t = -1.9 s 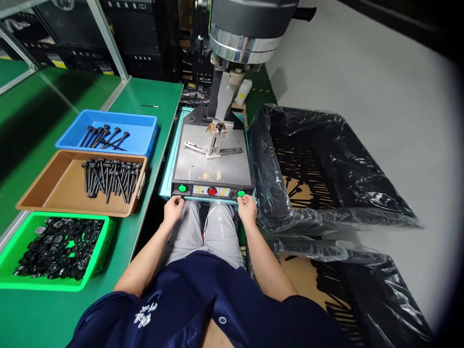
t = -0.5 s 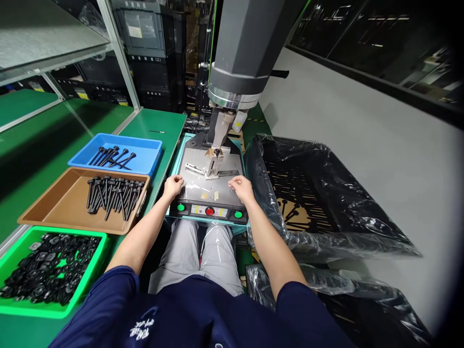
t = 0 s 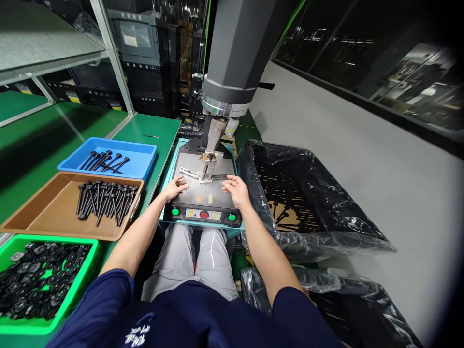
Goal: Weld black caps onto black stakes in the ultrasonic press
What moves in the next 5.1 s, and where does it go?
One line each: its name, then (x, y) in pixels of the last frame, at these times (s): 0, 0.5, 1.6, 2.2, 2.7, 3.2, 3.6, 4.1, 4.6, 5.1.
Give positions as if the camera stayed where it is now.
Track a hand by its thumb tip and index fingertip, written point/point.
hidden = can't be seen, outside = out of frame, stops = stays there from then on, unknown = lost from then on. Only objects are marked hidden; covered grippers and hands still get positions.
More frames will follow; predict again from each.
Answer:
clear plastic film sheet: (205, 193) (204, 193) (205, 169) (202, 163) (205, 155) (206, 155) (206, 156) (206, 151) (204, 166) (204, 174)
left hand: (189, 186)/(184, 177) (199, 191)/(201, 174) (187, 158)/(181, 157) (187, 151)/(181, 152) (190, 137)/(184, 139) (192, 135)/(187, 137) (192, 135)/(187, 137) (192, 126)/(187, 129) (179, 139)/(176, 144) (180, 168)/(180, 172)
right hand: (224, 183)/(228, 178) (222, 184)/(224, 183) (227, 152)/(232, 149) (219, 149)/(224, 148) (224, 141)/(228, 139) (225, 142)/(229, 140) (226, 144)/(229, 142) (223, 136)/(227, 135) (233, 152)/(233, 153) (223, 180)/(223, 178)

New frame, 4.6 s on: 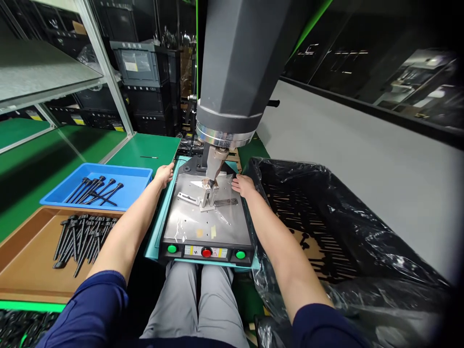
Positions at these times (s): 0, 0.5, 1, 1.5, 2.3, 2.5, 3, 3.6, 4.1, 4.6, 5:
clear plastic film sheet: (204, 191) (204, 203) (202, 207) (199, 209) (198, 208) (198, 209) (199, 208) (200, 208) (203, 204) stops
left hand: (175, 163)/(173, 168) (177, 197)/(177, 200) (184, 207)/(181, 207) (181, 198)/(179, 199) stops
right hand: (236, 174)/(236, 176) (226, 209)/(227, 207) (215, 209)/(214, 206) (216, 186)/(215, 179) (209, 180)/(210, 179) (208, 181)/(211, 180) (221, 175)/(222, 173) (239, 181)/(229, 187) (233, 187)/(239, 184) (228, 179)/(231, 178) (227, 182)/(232, 179)

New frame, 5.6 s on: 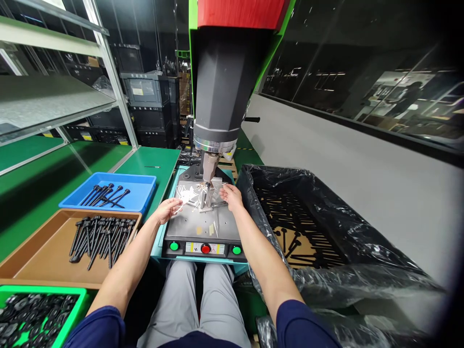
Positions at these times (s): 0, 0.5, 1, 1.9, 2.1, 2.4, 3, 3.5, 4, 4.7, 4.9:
left hand: (181, 201)/(181, 202) (181, 203)/(179, 205) (182, 202)/(181, 205) (173, 244)/(168, 228) (173, 244)/(167, 228) (173, 244)/(168, 229) (175, 224)/(171, 215) (189, 212)/(186, 206) (192, 227)/(192, 227) (192, 216)/(192, 216) (192, 213)/(193, 214)
right hand: (222, 184)/(225, 185) (221, 188)/(225, 187) (221, 187)/(224, 188) (237, 250)/(245, 238) (237, 250)/(246, 238) (235, 250)/(246, 238) (236, 249)/(246, 238) (238, 249)/(246, 239) (223, 260)/(222, 255) (206, 193)/(209, 185) (205, 187)/(207, 182)

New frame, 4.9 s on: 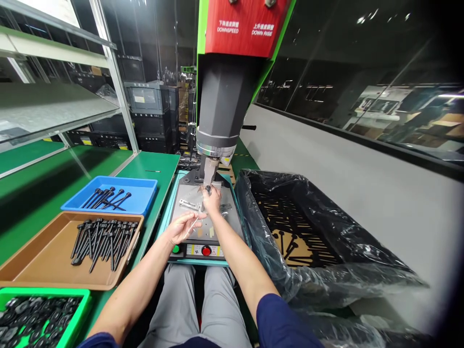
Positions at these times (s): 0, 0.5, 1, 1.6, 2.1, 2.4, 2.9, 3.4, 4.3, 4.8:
black stake with cap: (209, 192) (211, 195) (210, 215) (204, 264) (202, 248) (192, 247) (184, 252) (97, 245) (84, 243) hidden
left hand: (195, 214)/(195, 215) (193, 209)/(194, 210) (192, 214)/(191, 215) (173, 239)/(170, 236) (204, 258)/(202, 244) (188, 243)/(189, 237) (184, 254)/(185, 249) (107, 237)/(103, 239) (91, 238)/(83, 239) (69, 241)/(65, 244)
right hand: (206, 190)/(208, 186) (207, 190)/(210, 189) (211, 201)/(213, 203) (198, 272)/(196, 258) (200, 255)/(204, 238) (196, 264)/(191, 260) (184, 273)/(184, 268) (184, 277)/(182, 275) (199, 283)/(198, 282) (193, 285)/(193, 285)

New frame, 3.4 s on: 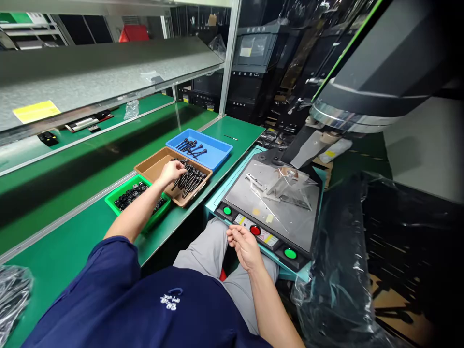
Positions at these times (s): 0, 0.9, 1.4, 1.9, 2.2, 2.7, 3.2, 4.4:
left hand: (187, 172)/(184, 172) (177, 169)/(172, 168) (166, 165)/(163, 166) (178, 169)/(176, 169) (183, 175)/(179, 174) (166, 162)/(162, 163) (165, 162)/(162, 164) (182, 171)/(179, 171)
right hand: (233, 229)/(231, 228) (243, 243)/(241, 243) (236, 241)/(235, 241) (232, 240)/(232, 241) (229, 239)/(228, 239) (228, 238)/(227, 240) (228, 239)/(226, 241) (228, 243)/(227, 244)

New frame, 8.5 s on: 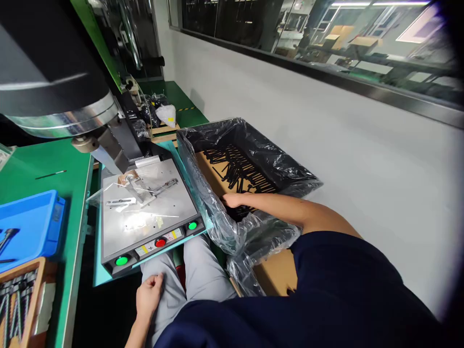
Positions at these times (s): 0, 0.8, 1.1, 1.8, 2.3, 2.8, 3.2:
black stake: hidden (237, 200) (192, 263) (157, 318) (164, 311) (149, 314) (150, 308)
small black cap: hidden hidden hidden hidden hidden outside (116, 327)
left hand: (163, 274)/(159, 291) (144, 314)/(146, 313) outside outside outside outside (107, 332)/(128, 310)
right hand: (224, 204)/(225, 204) (227, 190)/(228, 193) (180, 268)/(191, 227) (148, 325)/(152, 312) (157, 317)/(152, 292) (143, 324)/(137, 315) (147, 315)/(142, 310)

